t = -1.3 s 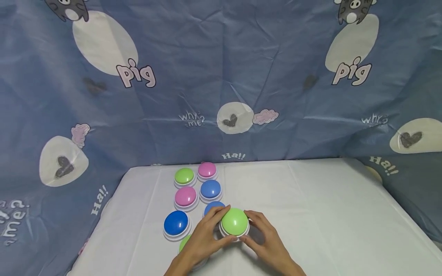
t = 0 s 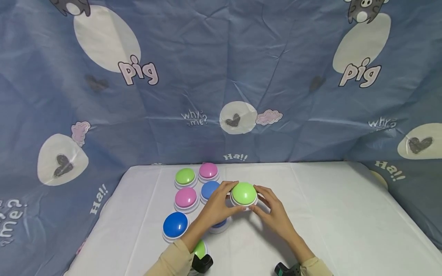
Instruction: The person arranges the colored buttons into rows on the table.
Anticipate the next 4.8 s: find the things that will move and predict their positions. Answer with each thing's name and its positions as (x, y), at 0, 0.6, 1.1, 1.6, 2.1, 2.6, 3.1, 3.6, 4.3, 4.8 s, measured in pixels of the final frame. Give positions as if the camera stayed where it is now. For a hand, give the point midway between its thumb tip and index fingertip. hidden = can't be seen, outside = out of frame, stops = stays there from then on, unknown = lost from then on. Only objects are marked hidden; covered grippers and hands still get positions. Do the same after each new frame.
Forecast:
green button with white base: (244, 195) (247, 186) (247, 180) stops
left hand: (238, 195) (240, 185) (240, 180) (240, 177) (241, 177) (241, 177) (241, 177) (241, 177) (243, 183) (241, 194)
right hand: (247, 197) (249, 187) (249, 181) (249, 178) (249, 178) (250, 178) (250, 178) (251, 178) (251, 188) (247, 199)

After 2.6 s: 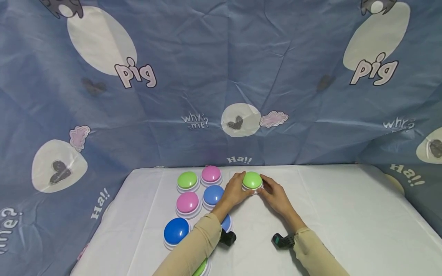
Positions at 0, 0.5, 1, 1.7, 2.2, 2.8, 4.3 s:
left hand: (245, 181) (244, 181) (244, 182) (246, 189) (243, 200) (226, 215) (189, 262)
right hand: (254, 182) (254, 182) (255, 182) (255, 194) (251, 205) (243, 215) (213, 255)

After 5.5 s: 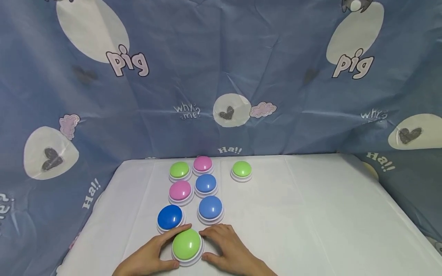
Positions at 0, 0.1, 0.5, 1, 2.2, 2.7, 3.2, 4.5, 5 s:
green button with white base: (187, 246) (187, 246) (187, 245) (193, 243) (209, 222) (223, 207) (235, 194) (257, 178) (264, 176)
left hand: (182, 244) (181, 245) (181, 244) (185, 242) (200, 222) (215, 208) (225, 195) (247, 180) (254, 178)
right hand: (196, 244) (196, 244) (196, 243) (197, 241) (211, 221) (226, 207) (238, 194) (260, 179) (265, 178)

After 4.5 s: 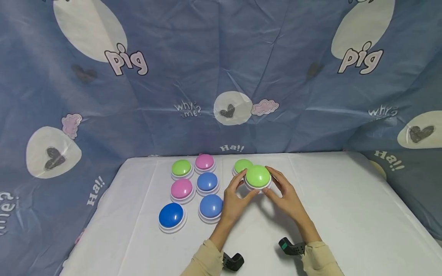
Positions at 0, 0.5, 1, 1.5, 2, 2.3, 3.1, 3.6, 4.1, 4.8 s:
green button with white base: (258, 178) (265, 175) (267, 174) (271, 170) stops
left hand: (247, 179) (255, 178) (257, 176) (261, 173) (260, 172) (259, 172) (259, 175) (259, 175) (258, 176) (261, 182)
right hand: (261, 179) (266, 177) (268, 176) (273, 173) (271, 172) (271, 171) (272, 171) (271, 171) (272, 171) (273, 179)

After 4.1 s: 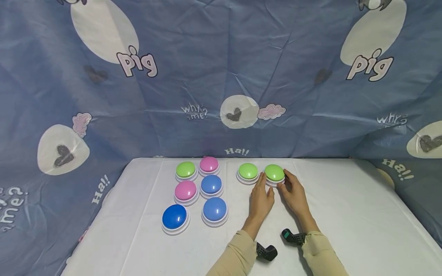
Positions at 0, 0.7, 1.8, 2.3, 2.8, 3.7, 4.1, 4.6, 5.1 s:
left hand: (263, 180) (266, 187) (258, 199) (238, 197) (213, 196) (209, 210) stops
right hand: (277, 176) (278, 183) (259, 196) (253, 199) (241, 205) (217, 211) stops

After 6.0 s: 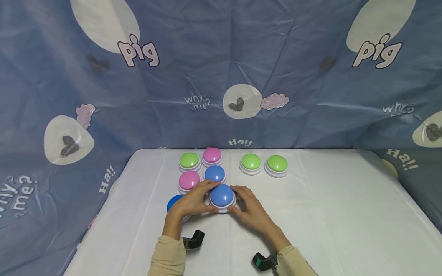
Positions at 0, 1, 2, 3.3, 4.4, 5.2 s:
light blue button with white base: (222, 197) (240, 188) (258, 177) (283, 167) (300, 164) (305, 166)
left hand: (215, 196) (233, 187) (251, 177) (276, 168) (292, 164) (298, 166)
right hand: (225, 197) (242, 189) (262, 178) (285, 169) (302, 166) (306, 168)

